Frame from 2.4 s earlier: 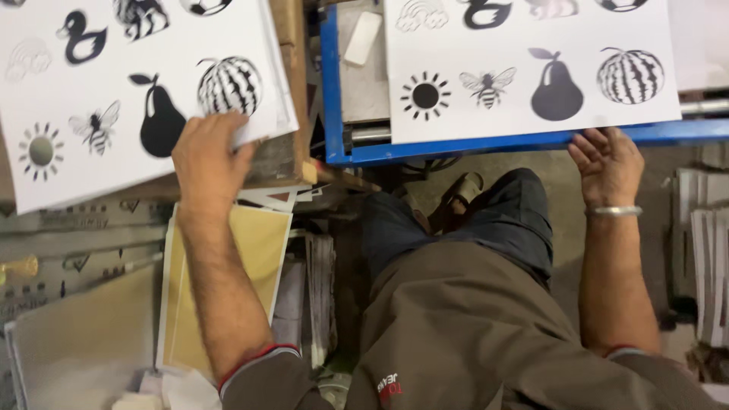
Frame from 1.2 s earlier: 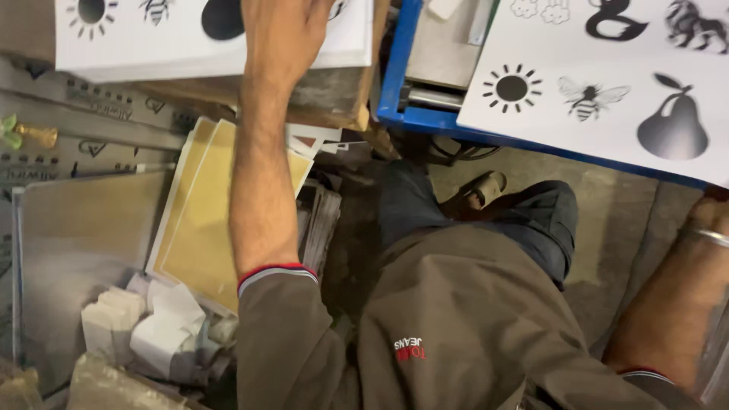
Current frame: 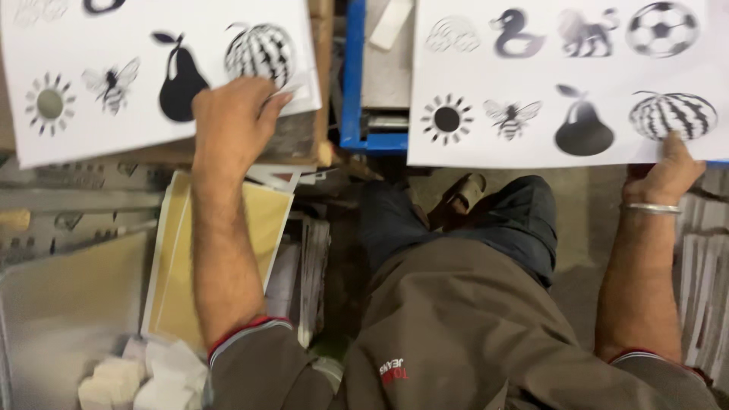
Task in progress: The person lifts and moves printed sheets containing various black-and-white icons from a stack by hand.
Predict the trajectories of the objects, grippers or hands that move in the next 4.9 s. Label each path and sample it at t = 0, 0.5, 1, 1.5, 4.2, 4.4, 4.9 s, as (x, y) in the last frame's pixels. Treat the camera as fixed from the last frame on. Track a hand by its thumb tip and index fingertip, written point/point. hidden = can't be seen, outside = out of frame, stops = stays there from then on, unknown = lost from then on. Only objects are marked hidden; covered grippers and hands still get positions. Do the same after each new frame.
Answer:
white sheet printed with black icons: (564, 51) (440, 72) (440, 72) hidden hidden hidden hidden
white sheet printed with black icons: (154, 57) (143, 112) (312, 89) (466, 67) hidden hidden hidden
white sheet printed with black icons: hidden hidden hidden (149, 108) (540, 22) (541, 32) (565, 29)
white sheet printed with black icons: hidden hidden hidden hidden (149, 82) (154, 82) (164, 24)
left hand: (289, 99)/(275, 97) (288, 96)/(284, 83) unknown
right hand: (674, 134)/(683, 115) (494, 139)/(479, 135) (391, 89)/(370, 80) (606, 49)/(608, 17) (676, 95)/(664, 79) (678, 108)/(667, 92) (678, 160)/(700, 129)

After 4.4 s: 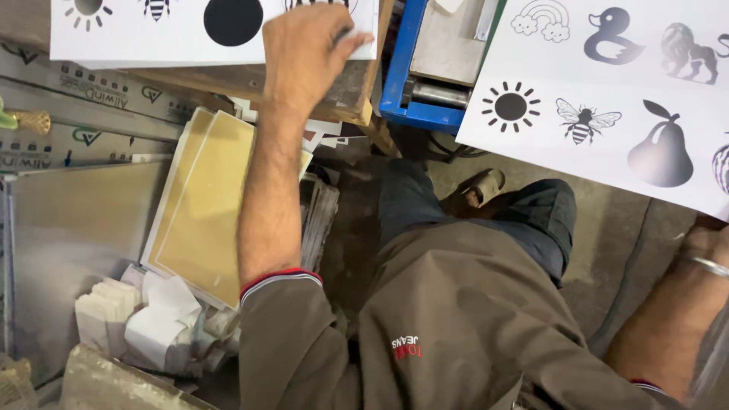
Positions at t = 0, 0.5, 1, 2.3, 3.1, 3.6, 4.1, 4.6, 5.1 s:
white sheet printed with black icons: (615, 74) (643, 79) (665, 55) hidden hidden hidden hidden hidden hidden
white sheet printed with black icons: (194, 27) outside outside (650, 44) (626, 54) (622, 8) outside outside hidden
white sheet printed with black icons: hidden hidden hidden outside outside outside outside outside (671, 25)
left hand: (364, 30)/(343, 25) (323, 34)/(322, 16) (344, 63)/(340, 27) (350, 36)/outside (328, 25)/outside (327, 33)/(319, 3) (367, 12)/outside (413, 90)/(393, 21) outside/(318, 9)
right hand: (723, 182)/(716, 163) (706, 237)/outside (720, 133)/(724, 124) outside (695, 194)/(722, 178) (668, 128)/(657, 122) (601, 109)/(582, 94) (651, 91)/(665, 68) outside

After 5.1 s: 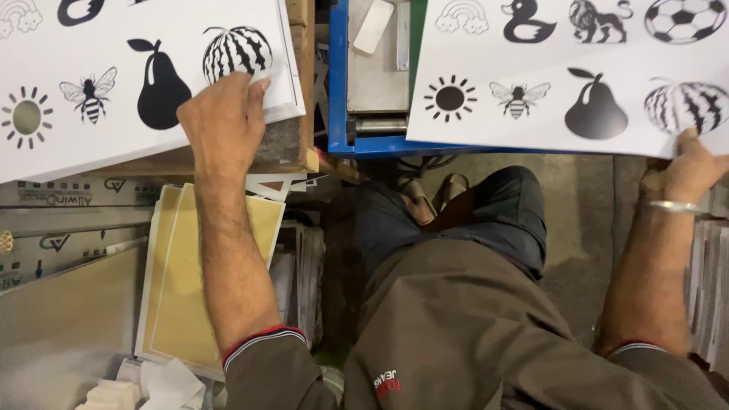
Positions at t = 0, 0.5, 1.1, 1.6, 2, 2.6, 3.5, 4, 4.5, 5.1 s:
white sheet printed with black icons: (569, 51) (554, 98) (545, 41) outside outside hidden hidden hidden hidden hidden
white sheet printed with black icons: (131, 63) (124, 32) outside outside (293, 22) (563, 64) (545, 52) outside stops
white sheet printed with black icons: hidden hidden hidden (230, 29) (230, 29) outside outside outside outside (570, 8)
left hand: (265, 84)/(250, 98) (261, 122)/(248, 107) (257, 113)/(241, 102) (186, 95)/(182, 72) (414, 183)/(396, 132) (230, 82)/(222, 86) (234, 102)/(232, 93) (326, 101)/(319, 71) outside (314, 118)/(292, 92)
right hand: (684, 133)/(702, 115) (651, 220)/(669, 203) (606, 123)/(601, 114) (526, 145)/(513, 135) (452, 125)/(446, 101) (678, 118)/(686, 100) (655, 142)/(670, 124) (483, 146)/(464, 131) (595, 108)/(618, 71) (662, 149)/(692, 122)

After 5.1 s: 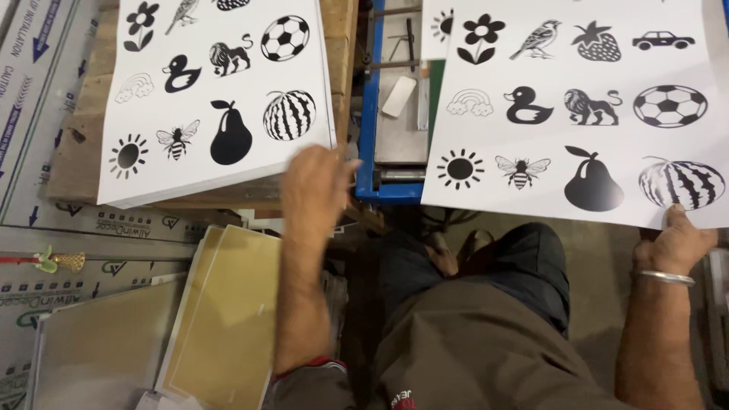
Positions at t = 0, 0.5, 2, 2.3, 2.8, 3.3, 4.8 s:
white sheet printed with black icons: (569, 91) (548, 118) (573, 34) hidden hidden hidden hidden
white sheet printed with black icons: (216, 68) (215, 59) (380, 71) (527, 58) (523, 77) (490, 102) (540, 19)
white sheet printed with black icons: hidden hidden (168, 37) (168, 37) (146, 44) (122, 29) (261, 102)
left hand: (359, 169)/(344, 150) (302, 154)/(297, 136) (395, 186)/(373, 141) (283, 127)/(275, 116) (254, 122)/(235, 103) (229, 122)/(209, 101) (348, 257)/(324, 204)
right hand: (670, 206)/(694, 182) (664, 251)/(677, 233) (524, 143)/(524, 130) (637, 129)/(655, 106) (634, 171)/(649, 149) (605, 212)/(621, 194) (479, 197)/(475, 176)

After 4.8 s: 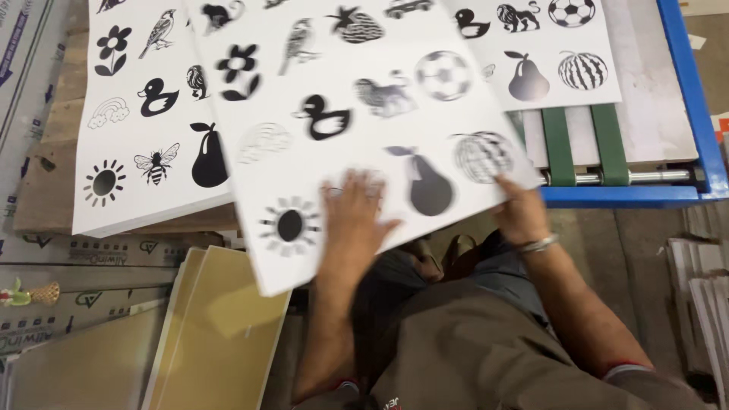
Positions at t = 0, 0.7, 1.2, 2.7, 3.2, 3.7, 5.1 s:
white sheet printed with black icons: (353, 97) (526, 115) (512, 173) (549, 140) hidden hidden hidden
white sheet printed with black icons: (148, 97) (193, 106) (215, 149) (375, 189) (556, 179) (567, 239) (571, 206)
white sheet printed with black icons: hidden hidden hidden (184, 199) (234, 205) (254, 222) (369, 254)
left hand: (401, 223)/(381, 180) (296, 203)/(292, 197) (307, 232)/(303, 224) (436, 295)/(421, 255) (328, 259)/(326, 252) (353, 275)/(344, 272) (467, 304)/(459, 276)
right hand: (499, 177)/(493, 161) (627, 228)/(640, 214) (626, 289)/(635, 277) (488, 250)/(484, 230) (646, 258)/(665, 238) (671, 337)/(684, 320) (495, 301)/(478, 282)

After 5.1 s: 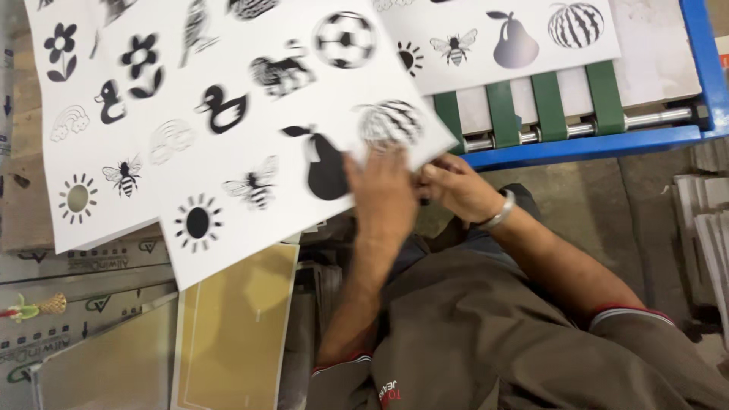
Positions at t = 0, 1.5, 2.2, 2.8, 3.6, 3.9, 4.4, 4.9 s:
white sheet printed with black icons: (256, 97) (539, 122) (515, 90) (515, 90) hidden hidden hidden hidden
white sheet printed with black icons: (85, 131) (165, 125) (169, 114) (169, 124) (339, 135) (512, 90) (504, 101) (468, 64)
white sheet printed with black icons: hidden hidden hidden hidden (114, 146) (158, 127) (147, 128) (143, 115)
left hand: (404, 174)/(392, 143) (281, 161)/(263, 158) (279, 163)/(257, 160) (271, 166)/(251, 156) (373, 213)/(341, 169) (264, 175)/(248, 156) (249, 189)/(240, 179) (241, 205)/(234, 174)
right hand: (434, 166)/(418, 153) (649, 180)/(663, 159) (557, 200)/(544, 195) (528, 197)/(516, 195) (502, 144)/(503, 117) (633, 147)/(653, 129) (630, 157)/(648, 135) (513, 158)/(500, 155)

